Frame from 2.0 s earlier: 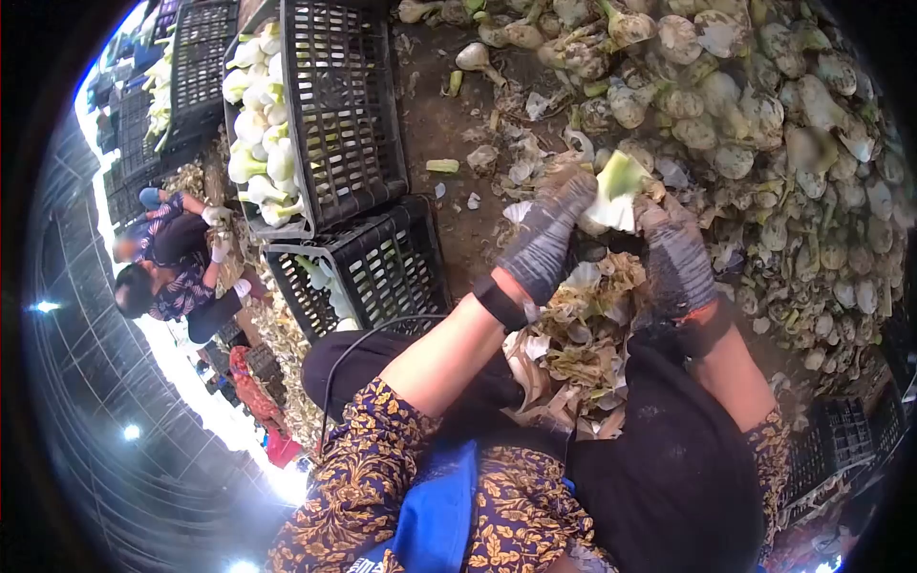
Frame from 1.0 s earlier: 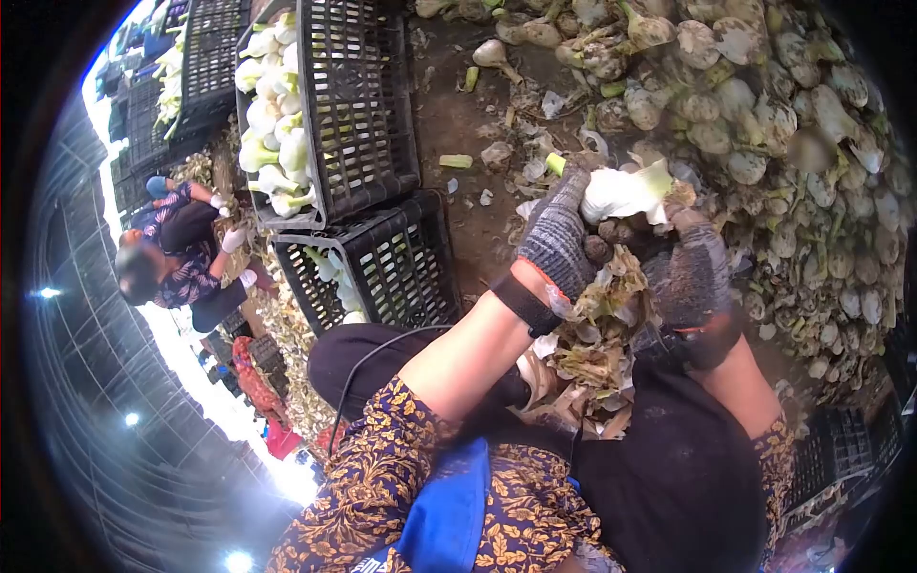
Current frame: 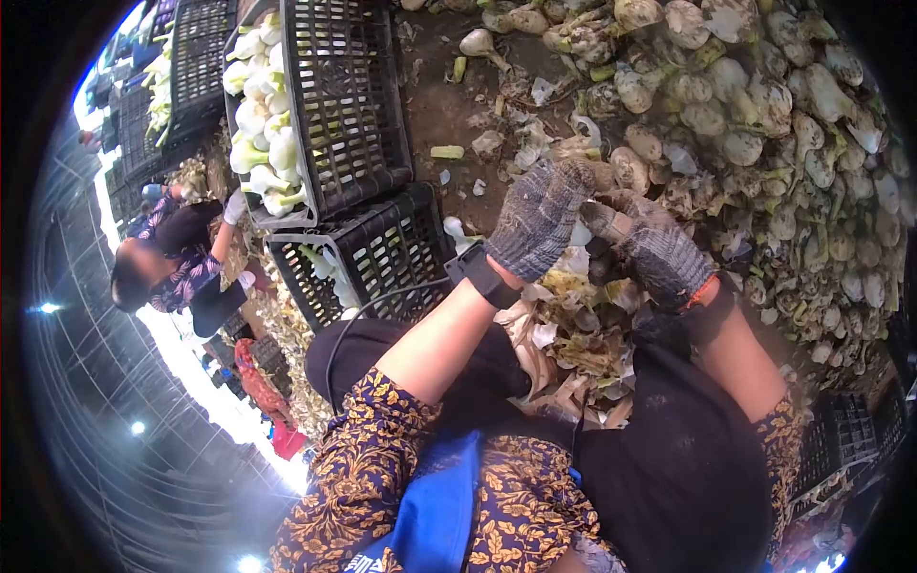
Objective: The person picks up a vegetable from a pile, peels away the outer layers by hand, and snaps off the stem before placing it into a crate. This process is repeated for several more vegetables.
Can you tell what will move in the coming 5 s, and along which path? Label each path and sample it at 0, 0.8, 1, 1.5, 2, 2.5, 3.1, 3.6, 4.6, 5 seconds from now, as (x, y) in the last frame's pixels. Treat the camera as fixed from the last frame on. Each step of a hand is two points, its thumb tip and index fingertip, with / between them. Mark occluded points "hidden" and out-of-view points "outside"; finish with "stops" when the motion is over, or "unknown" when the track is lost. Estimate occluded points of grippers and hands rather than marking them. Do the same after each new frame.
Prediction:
garlic bulb with green stem: (576, 198) (592, 199) (592, 198) (590, 184) (556, 176) (551, 147) hidden hidden hidden hidden
garlic bulb with green stem: (477, 43) (477, 43) (477, 43) (477, 43) (477, 43) (477, 43) (477, 43) (483, 44) (617, 183) (611, 195)
left hand: (570, 208)/(586, 178) (580, 175)/(587, 153) (563, 168)/(587, 178) (559, 160)/(593, 159) (512, 134)/(558, 141) (518, 105)/(543, 114) (443, 11)/(426, 10) (497, 47)/(472, 28) (617, 199)/(624, 170) (607, 207)/(611, 172)
right hand: (594, 211)/(585, 214) (617, 209)/(616, 195) (620, 204)/(616, 188) (678, 183)/(650, 162) (613, 224)/(621, 177) (579, 284)/(573, 265) (597, 264)/(585, 252) (603, 249)/(598, 236) (647, 203)/(652, 202) (643, 213)/(642, 194)

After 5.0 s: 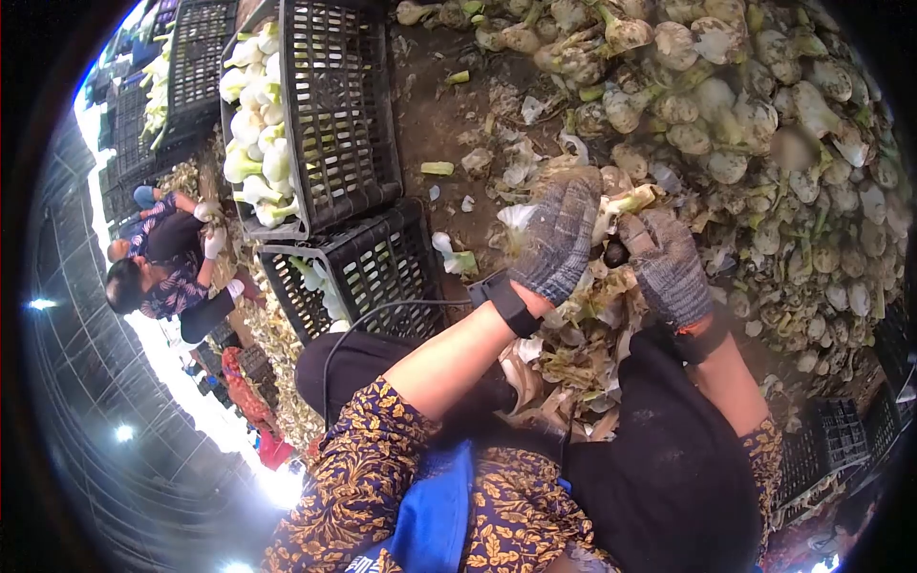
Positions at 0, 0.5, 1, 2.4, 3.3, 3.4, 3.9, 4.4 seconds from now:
garlic bulb with green stem: (596, 215) (605, 211) (595, 204) (574, 213) (566, 215) stops
left hand: (592, 226)/(596, 192) (609, 199)/(602, 184) (621, 191)/(609, 175) (561, 230)/(572, 203) (555, 182)/(560, 167) (560, 199)/(565, 174) (557, 198)/(560, 165) (555, 207)/(557, 169)
right hand: (627, 232)/(626, 214) (649, 206)/(643, 197) (640, 208)/(636, 201) (599, 239)/(588, 221) (616, 222)/(601, 212) (608, 226)/(592, 210) (607, 232)/(602, 219) (603, 238)/(601, 218)

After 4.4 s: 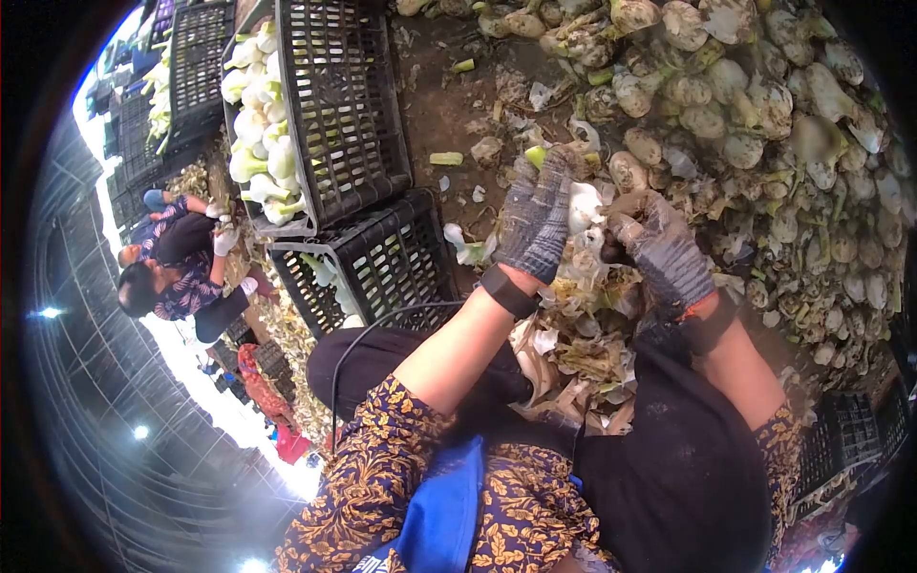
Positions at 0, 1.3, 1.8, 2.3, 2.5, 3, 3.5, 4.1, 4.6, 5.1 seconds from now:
garlic bulb with green stem: (580, 208) (408, 13) hidden hidden hidden hidden hidden hidden hidden hidden
garlic bulb with green stem: (526, 23) (526, 23) (526, 23) (486, 31) (562, 116) (610, 205) (597, 200) (597, 212) (601, 201) (596, 210)
left hand: (567, 195)/(567, 155) outside (483, 4)/outside (492, 36)/(474, 33) (574, 121)/(561, 113) (604, 199)/(604, 164) (605, 196)/(607, 172) (580, 175)/(601, 184) (614, 196)/(621, 194) (600, 175)/(602, 188)
right hand: (617, 226)/(615, 205) (610, 230)/(599, 223) (626, 223)/(614, 223) (611, 206)/(617, 182) (611, 184)/(622, 132) (640, 199)/(634, 183) (634, 220)/(619, 188) (639, 219)/(633, 201) (653, 195)/(649, 189) (637, 204)/(637, 178)

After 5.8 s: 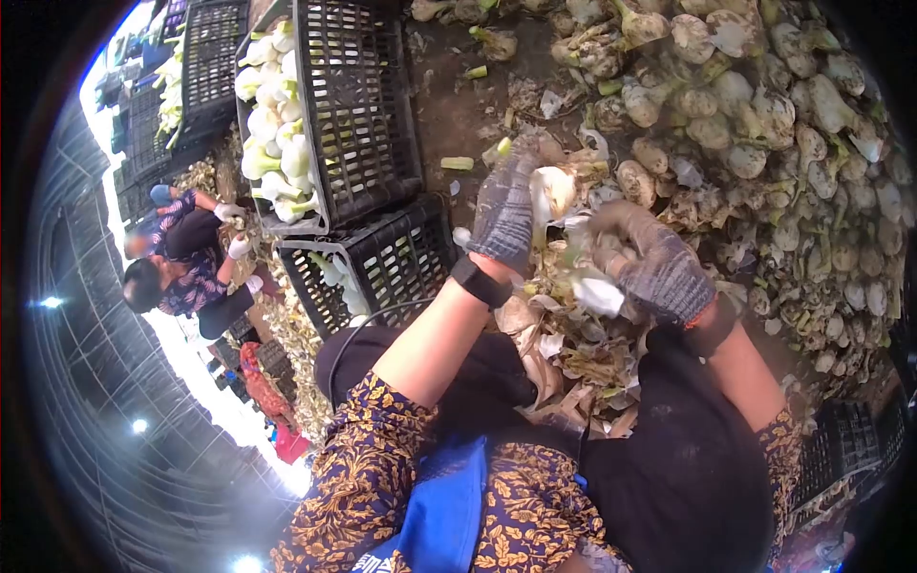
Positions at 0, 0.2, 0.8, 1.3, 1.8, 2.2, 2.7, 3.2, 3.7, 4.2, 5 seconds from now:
garlic bulb with green stem: (550, 191) (579, 214) (586, 220) (600, 203) (589, 194) (548, 174) (566, 184) hidden hidden hidden hidden
garlic bulb with green stem: (499, 44) (499, 44) (499, 44) (499, 44) (499, 44) (499, 44) (499, 44) (499, 44) (499, 43) (610, 177) (610, 217)
left hand: (528, 157)/(542, 152) (570, 195)/(572, 163) (578, 192)/(579, 165) (593, 191)/(596, 188) (555, 160)/(596, 171) (520, 142)/(548, 150) (532, 140)/(569, 149) outside (497, 29)/(482, 27) (633, 179)/(624, 170) (597, 183)/(611, 183)
right hand: (606, 251)/(599, 221) (604, 223)/(602, 205) (622, 227)/(622, 204) (615, 228)/(623, 216) (686, 189)/(681, 170) (615, 314)/(600, 289) (588, 287)/(580, 270) (600, 271)/(588, 254) (619, 251)/(615, 250) (623, 221)/(630, 178) (645, 220)/(634, 203)

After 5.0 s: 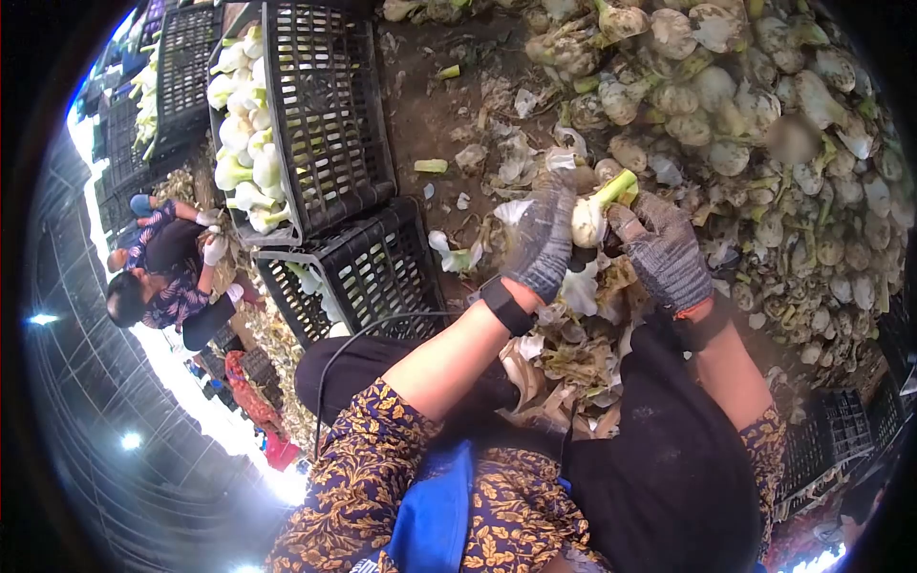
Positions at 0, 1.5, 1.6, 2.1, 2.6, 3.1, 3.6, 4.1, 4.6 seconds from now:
garlic bulb with green stem: (587, 219) (524, 180) (529, 188) (562, 227) (562, 217) (569, 227) (565, 228) (564, 218) (562, 209)
left hand: (573, 186)/(587, 184) (498, 149)/(517, 147) (496, 152)/(517, 151) (567, 204)/(564, 178) (556, 187)/(558, 165) (564, 203)/(573, 181) (559, 202)/(565, 182) (551, 187)/(559, 171) (548, 176)/(558, 170)
right hand: (623, 222)/(611, 204) (614, 243)/(607, 216) (594, 257)/(587, 237) (595, 215)/(578, 221) (602, 225)/(601, 202) (601, 231)/(587, 216) (598, 228)/(583, 221) (611, 217)/(598, 210) (631, 205)/(626, 189)

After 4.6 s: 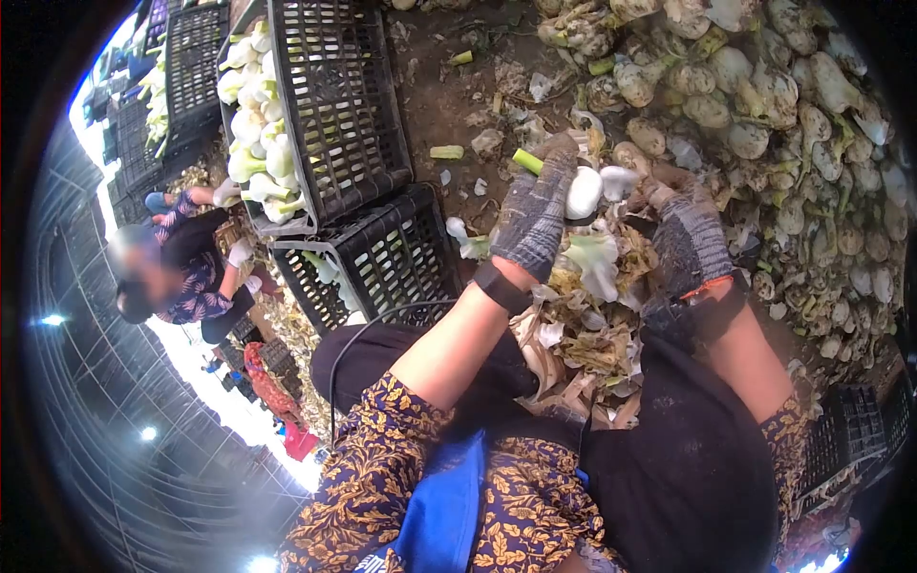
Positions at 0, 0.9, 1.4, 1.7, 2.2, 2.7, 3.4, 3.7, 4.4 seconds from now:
garlic bulb with green stem: (580, 192) (575, 188) (562, 192) outside hidden hidden hidden hidden hidden
garlic bulb with green stem: hidden hidden hidden outside outside outside (611, 132) (623, 167) (612, 195)
left hand: (565, 158)/(575, 152) (558, 165)/(564, 161) (525, 149)/(562, 168) outside outside outside (588, 120)/(589, 101) (614, 179)/(619, 140) (600, 158)/(607, 159)
right hand: (651, 187)/(645, 171) (610, 197)/(602, 193) (625, 211)/(623, 197) (611, 218)/(600, 213) (632, 223)/(619, 211) (642, 224)/(634, 210) (637, 152)/(634, 135) (645, 172)/(639, 155) (644, 202)/(650, 171)

